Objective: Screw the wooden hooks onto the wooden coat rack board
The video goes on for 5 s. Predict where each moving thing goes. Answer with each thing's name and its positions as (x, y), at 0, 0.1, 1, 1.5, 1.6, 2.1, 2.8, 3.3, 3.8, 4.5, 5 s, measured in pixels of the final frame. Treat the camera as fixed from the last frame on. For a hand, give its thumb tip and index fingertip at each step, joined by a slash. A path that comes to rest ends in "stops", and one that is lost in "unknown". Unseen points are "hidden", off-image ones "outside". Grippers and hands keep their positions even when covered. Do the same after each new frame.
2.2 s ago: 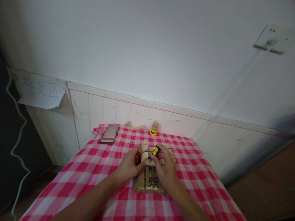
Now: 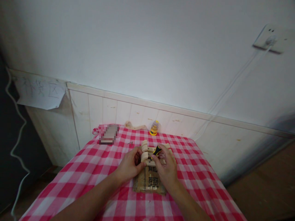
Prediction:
yellow and black stubby screwdriver: (157, 151) (158, 151) (157, 151) (164, 150) stops
right hand: (154, 153)/(157, 144) (154, 153)/(157, 144) (155, 154)/(156, 144) (162, 152)/(164, 142) (164, 151)/(166, 141) (163, 152)/(164, 142) stops

